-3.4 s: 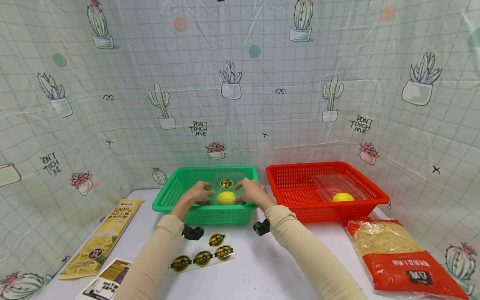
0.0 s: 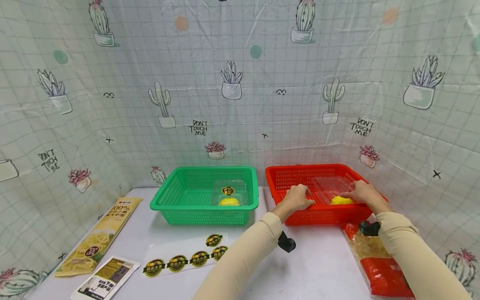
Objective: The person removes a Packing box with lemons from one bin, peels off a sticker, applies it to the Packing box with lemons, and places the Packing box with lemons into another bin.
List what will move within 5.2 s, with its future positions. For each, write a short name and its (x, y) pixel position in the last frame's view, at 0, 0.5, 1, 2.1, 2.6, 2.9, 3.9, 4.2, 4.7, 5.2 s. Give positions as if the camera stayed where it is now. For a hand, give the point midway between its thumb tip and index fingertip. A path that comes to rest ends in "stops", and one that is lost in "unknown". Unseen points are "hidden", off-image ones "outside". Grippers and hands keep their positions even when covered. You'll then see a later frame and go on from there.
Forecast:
clear plastic box with lemon: (335, 192) (322, 192) (314, 193) (314, 188) (308, 182) (303, 182) (298, 195) (293, 202) (280, 210) (272, 218)
left hand: (313, 199) (311, 197) (310, 198) (308, 187) (297, 174) (293, 170) (278, 183) (271, 191) (253, 198) (244, 201)
right hand: (346, 192) (333, 194) (326, 194) (324, 185) (320, 175) (318, 173) (312, 174) (308, 184) (302, 197) (294, 207)

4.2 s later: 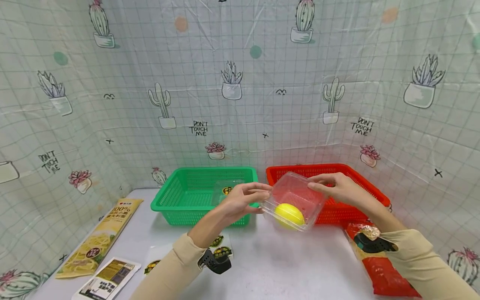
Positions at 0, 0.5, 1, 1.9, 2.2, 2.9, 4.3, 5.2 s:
clear plastic box with lemon: (294, 202) (282, 210) (274, 219) (267, 244) (266, 249) stops
left hand: (272, 191) (254, 198) (244, 202) (243, 222) (243, 224) (240, 222) (214, 242) (213, 239)
right hand: (309, 184) (303, 197) (295, 207) (290, 230) (290, 237) stops

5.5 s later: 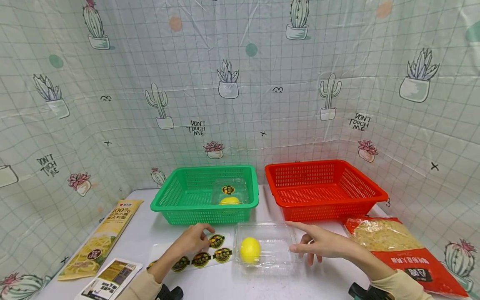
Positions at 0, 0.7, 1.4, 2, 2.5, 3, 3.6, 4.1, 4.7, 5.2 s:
black and gold sticker: (216, 241) (217, 236) (227, 223) (254, 225) (267, 226) (265, 228) (264, 233) stops
left hand: (213, 237) (215, 231) (225, 220) (249, 222) (262, 223) (260, 223) (260, 228) stops
right hand: (288, 234) (288, 234) (288, 234) (278, 228) (276, 223) (275, 226) (273, 232) stops

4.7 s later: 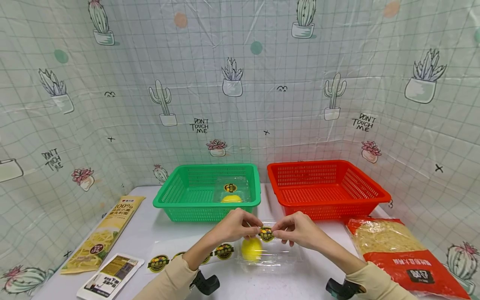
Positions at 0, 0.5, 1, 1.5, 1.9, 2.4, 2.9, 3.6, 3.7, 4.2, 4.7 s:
right hand: (274, 234) (274, 233) (274, 233) (275, 234) (278, 224) (275, 222) (276, 225) stops

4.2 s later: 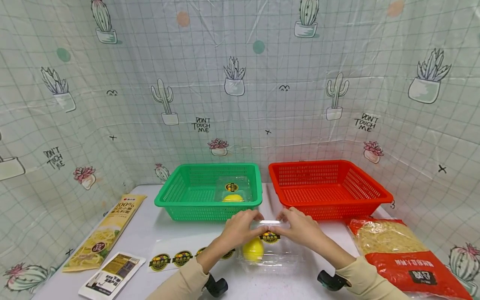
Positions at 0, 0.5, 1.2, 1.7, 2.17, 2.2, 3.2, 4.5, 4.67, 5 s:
clear plastic box with lemon: (270, 247) (270, 247) (270, 247) (270, 247) (270, 247) (270, 247) (269, 246) (249, 206) (241, 198) (226, 189)
black and gold sticker: (270, 237) (270, 237) (270, 237) (269, 236) (269, 235) (269, 235) (269, 235) (246, 196) (239, 187) (224, 175)
left hand: (267, 223) (267, 226) (267, 225) (267, 228) (263, 223) (262, 223) (247, 223) (226, 195) (219, 190) (207, 181)
right hand: (276, 226) (277, 228) (277, 226) (277, 228) (279, 226) (280, 226) (292, 242) (276, 198) (268, 186) (253, 170)

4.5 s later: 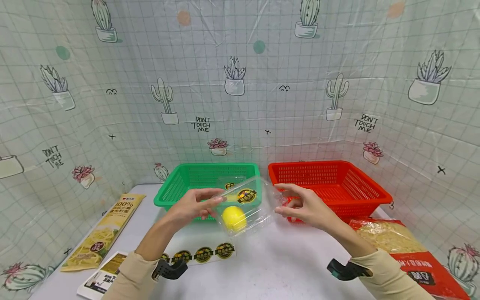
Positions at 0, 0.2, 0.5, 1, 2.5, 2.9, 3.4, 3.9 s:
clear plastic box with lemon: (248, 206) (240, 198) (226, 189) (209, 181) (196, 187) (195, 190) stops
black and gold sticker: (246, 196) (239, 187) (224, 175) (206, 168) (194, 177) (194, 183) (195, 185) (195, 188)
left hand: (225, 195) (219, 190) (206, 181) (192, 176) (183, 185) (184, 189) (183, 192) (186, 193)
right hand: (276, 198) (268, 186) (253, 170) (232, 169) (210, 188) (211, 191) (210, 193) (210, 195)

